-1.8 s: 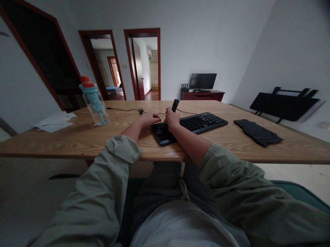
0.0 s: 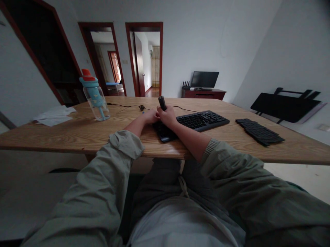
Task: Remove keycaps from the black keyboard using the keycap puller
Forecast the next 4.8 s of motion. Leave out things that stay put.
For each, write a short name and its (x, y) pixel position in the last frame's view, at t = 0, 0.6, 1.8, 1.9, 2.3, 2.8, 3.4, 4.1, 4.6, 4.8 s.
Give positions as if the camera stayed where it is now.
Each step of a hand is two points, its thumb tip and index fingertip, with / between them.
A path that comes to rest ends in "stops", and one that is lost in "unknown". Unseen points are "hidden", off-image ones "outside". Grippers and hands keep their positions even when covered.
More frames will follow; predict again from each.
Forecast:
black handheld keycap puller tool: (164, 108) (174, 105) (180, 106) (181, 105) (181, 106) (183, 103) (182, 104) (183, 105) (181, 108) (180, 109)
left hand: (160, 120)/(162, 122) (160, 122)/(161, 122) (170, 121)/(168, 119) (170, 119)/(168, 118) (169, 117)/(167, 117) (168, 112)/(168, 111) (170, 115)/(168, 116) (168, 111)/(164, 111) (169, 120)/(167, 118) (170, 121)/(167, 118)
right hand: (159, 107)/(162, 113) (170, 101)/(170, 108) (175, 105)/(173, 110) (176, 105)/(174, 109) (176, 105)/(174, 110) (178, 100)/(177, 106) (177, 99)/(178, 107) (172, 105)/(171, 105) (173, 112)/(174, 114) (172, 113)/(173, 114)

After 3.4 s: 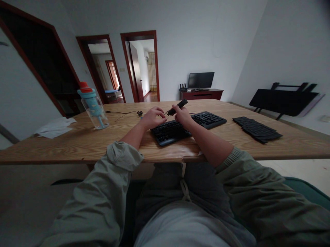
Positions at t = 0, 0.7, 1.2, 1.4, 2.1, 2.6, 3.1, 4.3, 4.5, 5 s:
left hand: (166, 119)/(165, 120) (164, 115)/(160, 116) (166, 124)/(164, 122) (167, 125)/(164, 122) (164, 126)/(164, 124) (163, 128)/(163, 127) stops
right hand: (172, 103)/(174, 111) (167, 109)/(166, 109) (169, 116)/(170, 118) (168, 117)/(169, 118) (176, 121)/(169, 119) (167, 117)/(169, 121) (168, 120)/(170, 119) (169, 120)/(170, 120) (169, 119)/(172, 120) (168, 121)/(169, 121)

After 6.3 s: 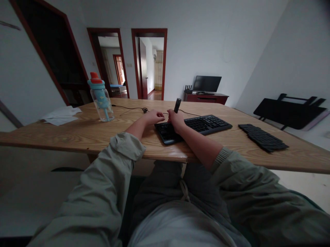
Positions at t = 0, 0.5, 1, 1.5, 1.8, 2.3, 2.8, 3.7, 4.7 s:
black handheld keycap puller tool: (175, 110) (174, 110) (172, 110) (173, 109) (181, 109) (185, 106) (183, 109) (181, 111) (181, 110)
left hand: (164, 120)/(163, 121) (163, 121)/(163, 123) (163, 123)/(163, 126) (164, 123)/(164, 125) (164, 125)/(163, 126) (165, 124)/(166, 124) (172, 126)/(171, 124) (169, 125)/(170, 126) (168, 125)/(170, 126)
right hand: (168, 111)/(169, 115) (168, 111)/(169, 116) (167, 110)/(169, 116) (167, 110)/(169, 115) (173, 109)/(176, 113) (177, 99)/(179, 109) (177, 100)/(175, 113) (175, 103)/(174, 115) (172, 105)/(174, 116)

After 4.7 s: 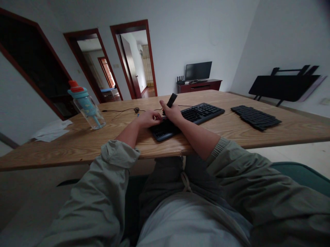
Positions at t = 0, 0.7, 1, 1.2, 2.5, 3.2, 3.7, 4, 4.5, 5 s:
black handheld keycap puller tool: (169, 104) (168, 105) (168, 105) (169, 104) (168, 106) (167, 105) (162, 105) (161, 105) (158, 105) (165, 101)
left hand: (160, 122)/(162, 122) (159, 123)/(161, 123) (159, 122)/(161, 123) (159, 121)/(161, 122) (160, 123)/(162, 125) (154, 113)/(153, 116) (155, 113)/(154, 117) (155, 117)/(153, 120) (155, 120)/(154, 123) (154, 120)/(154, 123)
right hand: (159, 101)/(164, 111) (158, 103)/(163, 113) (157, 103)/(163, 112) (160, 102)/(164, 112) (162, 110)/(163, 113) (159, 109)/(162, 109) (155, 108)/(158, 111) (154, 106)/(156, 111) (153, 106)/(155, 112) (158, 102)/(161, 106)

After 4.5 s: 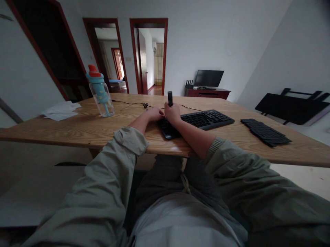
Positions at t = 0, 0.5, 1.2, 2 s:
black handheld keycap puller tool: (171, 104) (178, 100) (226, 110) (321, 130)
right hand: (166, 103)/(167, 109) (171, 100)/(174, 105) unknown

